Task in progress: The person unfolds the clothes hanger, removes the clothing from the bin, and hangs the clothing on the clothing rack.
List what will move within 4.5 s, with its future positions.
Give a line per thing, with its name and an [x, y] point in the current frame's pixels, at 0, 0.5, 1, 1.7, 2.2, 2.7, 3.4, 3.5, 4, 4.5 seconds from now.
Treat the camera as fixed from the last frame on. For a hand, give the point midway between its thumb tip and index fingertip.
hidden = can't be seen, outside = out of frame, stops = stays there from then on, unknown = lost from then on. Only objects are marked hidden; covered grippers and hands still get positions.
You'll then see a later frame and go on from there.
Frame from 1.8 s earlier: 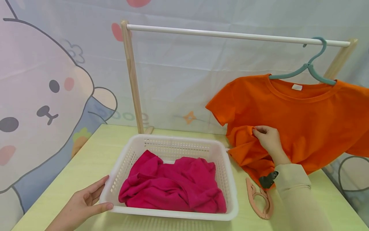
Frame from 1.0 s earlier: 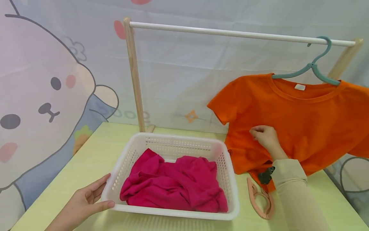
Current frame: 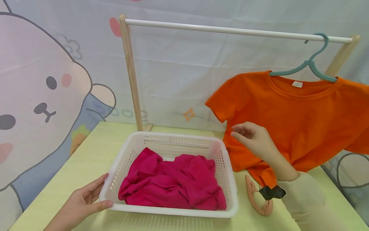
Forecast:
right hand: [227, 132] [215, 156] [204, 177] [214, 183] [246, 183] [259, 189] stops

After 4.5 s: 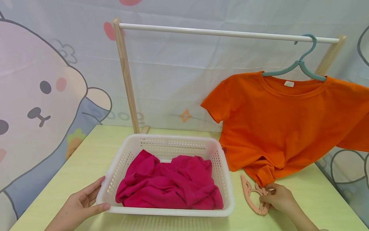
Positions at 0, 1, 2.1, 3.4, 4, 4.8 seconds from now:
peach folding clothes hanger: [255, 196] [256, 195] [265, 173] [227, 173] [219, 175] [218, 175]
right hand: [256, 189] [255, 183] [261, 162] [229, 161] [220, 165] [221, 165]

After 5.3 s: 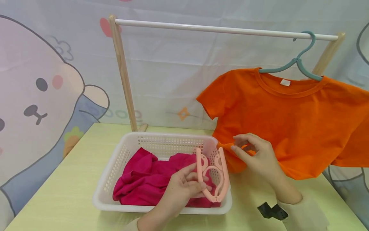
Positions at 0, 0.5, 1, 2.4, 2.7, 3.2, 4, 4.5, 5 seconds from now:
peach folding clothes hanger: [213, 175] [215, 177] [215, 177] [205, 166] [204, 166] [208, 171] [206, 176] [198, 171] [185, 161]
left hand: [202, 168] [204, 170] [204, 170] [195, 161] [194, 161] [198, 165] [198, 171] [183, 157] [167, 147]
right hand: [228, 144] [223, 147] [225, 143] [240, 162] [235, 148] [214, 150] [212, 153] [223, 148] [221, 149]

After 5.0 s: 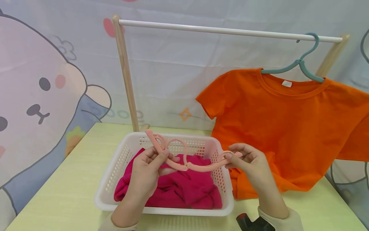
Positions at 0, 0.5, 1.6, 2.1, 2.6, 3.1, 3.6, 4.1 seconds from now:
peach folding clothes hanger: [187, 162] [185, 161] [185, 166] [183, 164] [181, 163] [179, 159] [176, 157] [175, 155]
left hand: [169, 148] [168, 146] [171, 152] [169, 149] [165, 147] [161, 143] [157, 141] [154, 139]
right hand: [223, 150] [219, 153] [210, 172] [217, 157] [229, 150] [236, 146] [238, 143] [238, 142]

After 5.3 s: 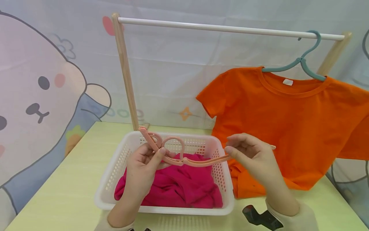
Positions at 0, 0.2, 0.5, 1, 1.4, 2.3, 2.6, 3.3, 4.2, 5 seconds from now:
peach folding clothes hanger: [184, 160] [189, 164] [191, 168] [195, 170] [199, 165] [206, 156] [205, 156] [206, 154] [213, 155] [220, 160]
left hand: [166, 145] [171, 148] [177, 153] [181, 155] [180, 153] [183, 155] [181, 155] [181, 155] [180, 153] [189, 165]
right hand: [222, 145] [208, 152] [193, 162] [192, 171] [197, 166] [206, 156] [206, 155] [205, 155] [210, 156] [216, 160]

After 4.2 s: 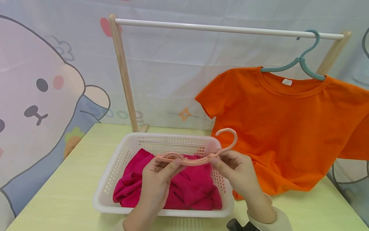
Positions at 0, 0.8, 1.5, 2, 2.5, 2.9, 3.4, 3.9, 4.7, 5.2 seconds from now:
peach folding clothes hanger: [212, 156] [219, 161] [217, 166] [218, 165] [221, 164] [225, 161] [231, 157] [235, 153] [232, 151] [232, 152]
left hand: [179, 155] [188, 166] [189, 172] [188, 168] [180, 158] [175, 155] [170, 151] [167, 149] [162, 146] [161, 145]
right hand: [209, 157] [215, 161] [210, 167] [211, 167] [214, 164] [220, 162] [225, 157] [228, 153] [226, 149] [224, 151]

